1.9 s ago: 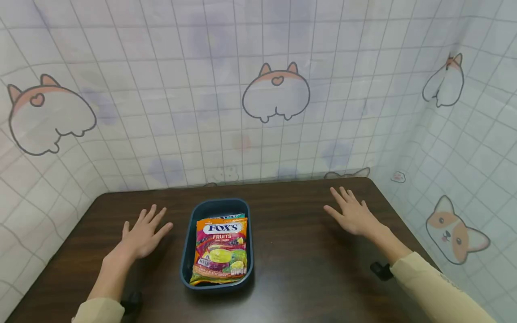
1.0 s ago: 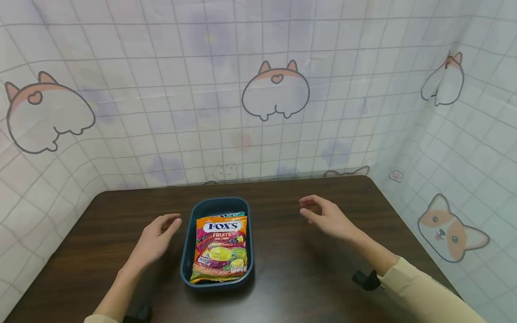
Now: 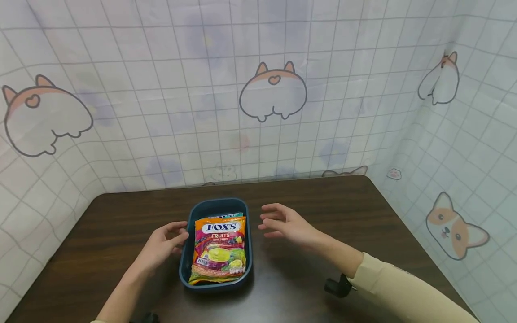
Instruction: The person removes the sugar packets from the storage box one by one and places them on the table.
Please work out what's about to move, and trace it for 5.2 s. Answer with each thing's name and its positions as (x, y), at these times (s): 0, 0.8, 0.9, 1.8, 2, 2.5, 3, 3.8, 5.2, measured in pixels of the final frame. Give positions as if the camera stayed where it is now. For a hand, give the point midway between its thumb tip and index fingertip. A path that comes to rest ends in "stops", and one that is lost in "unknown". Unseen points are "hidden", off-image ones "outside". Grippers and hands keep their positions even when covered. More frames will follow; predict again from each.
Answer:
right hand: (262, 214) (247, 214) (244, 214) (226, 217) (226, 217) (228, 219) (229, 219) (224, 222) (211, 234)

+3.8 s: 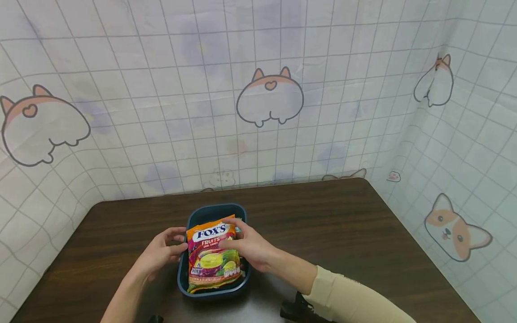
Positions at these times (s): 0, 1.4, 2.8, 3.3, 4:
orange Fox's Fruits candy packet: (213, 252) (211, 253) (256, 222) (267, 218) (279, 223)
right hand: (222, 228) (210, 240) (255, 210) (266, 206) (276, 211)

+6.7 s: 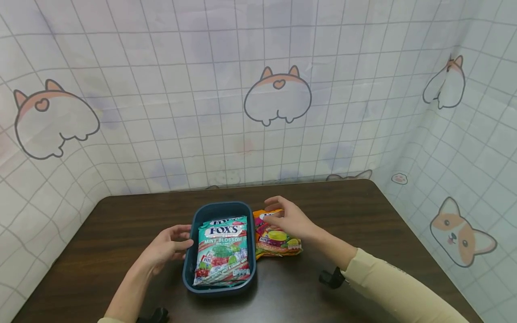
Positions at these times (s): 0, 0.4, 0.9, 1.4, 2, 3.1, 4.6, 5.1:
right hand: (263, 209) (254, 214) (248, 220) (242, 220) (232, 225) (229, 230) (224, 235) (220, 236)

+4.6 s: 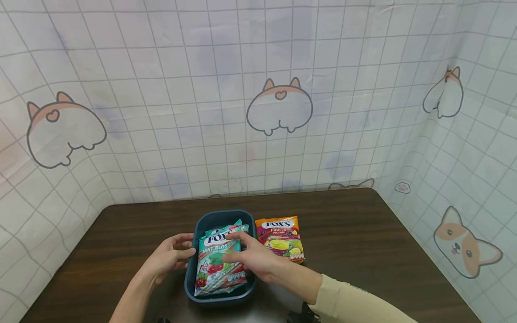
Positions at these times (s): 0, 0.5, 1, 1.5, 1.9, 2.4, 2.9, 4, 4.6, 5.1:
teal Fox's Mint Blossom candy packet: (219, 260) (217, 260) (217, 260) (216, 259) (217, 258) (223, 252) (236, 245) (263, 240) (283, 236) (294, 236)
right hand: (227, 242) (222, 244) (216, 247) (216, 250) (217, 248) (224, 242) (235, 237) (264, 231) (283, 227) (295, 226)

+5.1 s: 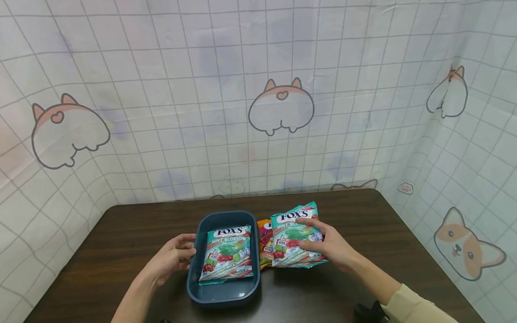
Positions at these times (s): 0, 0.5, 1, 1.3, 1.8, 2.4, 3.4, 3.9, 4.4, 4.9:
teal Fox's Mint Blossom candy packet: (296, 237) (310, 235) (321, 234) (326, 233) (328, 233) (325, 233) (326, 238) stops
right hand: (297, 226) (309, 225) (320, 225) (325, 224) (326, 224) (319, 225) (322, 214) (313, 217) (299, 222) (281, 227)

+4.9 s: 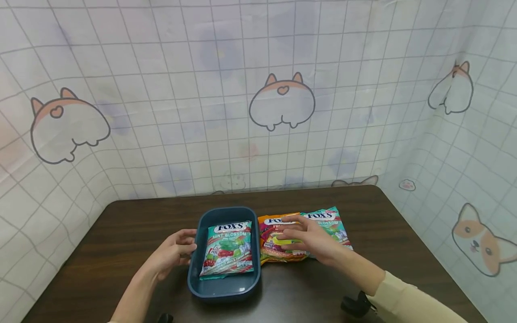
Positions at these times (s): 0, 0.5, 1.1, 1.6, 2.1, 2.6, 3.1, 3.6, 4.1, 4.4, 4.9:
right hand: (282, 223) (261, 226) (242, 233) (235, 232) (231, 232) (231, 233) (230, 234) (226, 236) (223, 236) stops

